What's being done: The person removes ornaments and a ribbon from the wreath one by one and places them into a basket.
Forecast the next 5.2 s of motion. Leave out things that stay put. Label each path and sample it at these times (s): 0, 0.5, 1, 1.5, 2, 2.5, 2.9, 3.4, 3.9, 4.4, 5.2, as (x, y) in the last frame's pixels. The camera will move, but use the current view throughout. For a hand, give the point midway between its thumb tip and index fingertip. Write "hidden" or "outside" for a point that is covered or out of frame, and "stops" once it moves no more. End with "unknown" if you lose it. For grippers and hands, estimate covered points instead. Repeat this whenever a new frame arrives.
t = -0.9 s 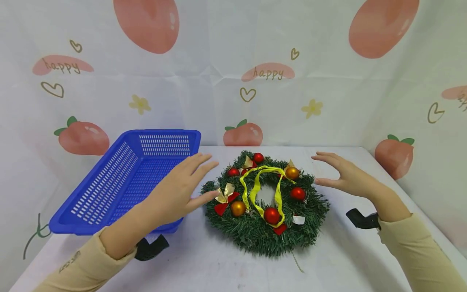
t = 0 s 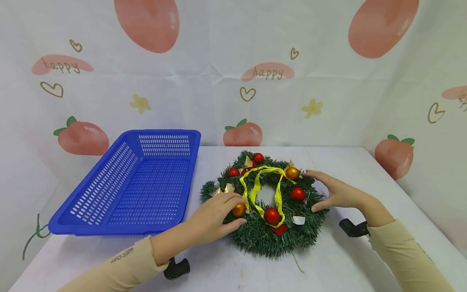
gold ball ornament: (239, 208) (239, 208) (238, 209) (238, 206) (236, 199) (221, 174) (193, 147) (172, 143) (168, 152) (168, 156) hidden
left hand: (244, 213) (243, 211) (242, 211) (241, 208) (238, 201) (222, 177) (193, 148) (171, 143) (167, 152) (167, 156) (207, 166)

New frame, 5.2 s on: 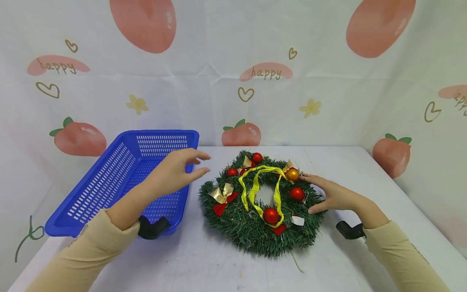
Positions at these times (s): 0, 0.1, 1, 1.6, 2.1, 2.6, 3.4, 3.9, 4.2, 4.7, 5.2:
red ball ornament: (271, 216) (271, 216) (271, 216) (271, 216) (270, 215) (268, 211) (256, 190) (240, 171) (223, 158) (199, 143) (182, 138)
left hand: (206, 166) (215, 173) (268, 219) (273, 218) (270, 218) (268, 213) (255, 191) (239, 172) (221, 159) (196, 143) (178, 138)

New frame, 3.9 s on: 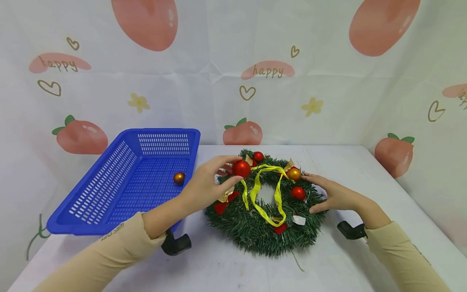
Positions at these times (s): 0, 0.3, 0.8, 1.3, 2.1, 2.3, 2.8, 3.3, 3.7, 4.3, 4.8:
red ball ornament: (241, 170) (225, 156) (200, 141) (183, 137) (175, 147) (175, 149) (174, 153) (172, 156) (185, 159) stops
left hand: (240, 171) (222, 157) (197, 142) (179, 136) (171, 147) (170, 149) (169, 154) (167, 157) (167, 158) (182, 151) (208, 155)

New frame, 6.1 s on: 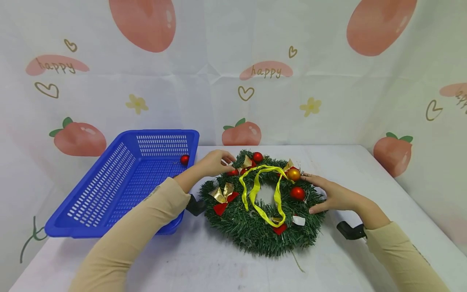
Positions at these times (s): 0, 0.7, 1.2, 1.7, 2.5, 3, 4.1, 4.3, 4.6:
red ball ornament: (233, 172) (233, 173) (234, 171) (236, 166) (234, 164) (229, 162) (194, 151) (188, 150) (179, 150)
left hand: (233, 166) (232, 172) (233, 172) (235, 168) (232, 164) (226, 162) (190, 152) (183, 150) (174, 149)

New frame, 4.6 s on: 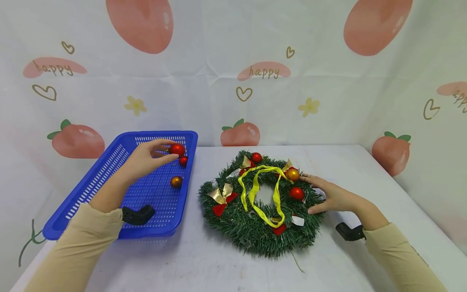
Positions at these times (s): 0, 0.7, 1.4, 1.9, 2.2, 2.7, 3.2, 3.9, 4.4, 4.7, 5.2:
red ball ornament: (177, 151) (171, 153) (169, 158) (169, 162) (143, 182) stops
left hand: (173, 150) (165, 153) (165, 160) (166, 164) (164, 167) (177, 156) (220, 168) (270, 193) (292, 193) (295, 192) (299, 195)

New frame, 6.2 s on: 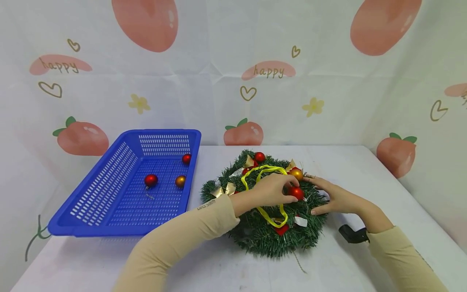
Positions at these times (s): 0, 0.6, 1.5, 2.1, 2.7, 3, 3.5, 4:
red ball ornament: (296, 194) (285, 192) (254, 173) (228, 164) (207, 154) (196, 151) (182, 148) (175, 153)
left hand: (297, 195) (285, 193) (253, 175) (226, 164) (202, 155) (192, 151) (177, 146) (172, 154)

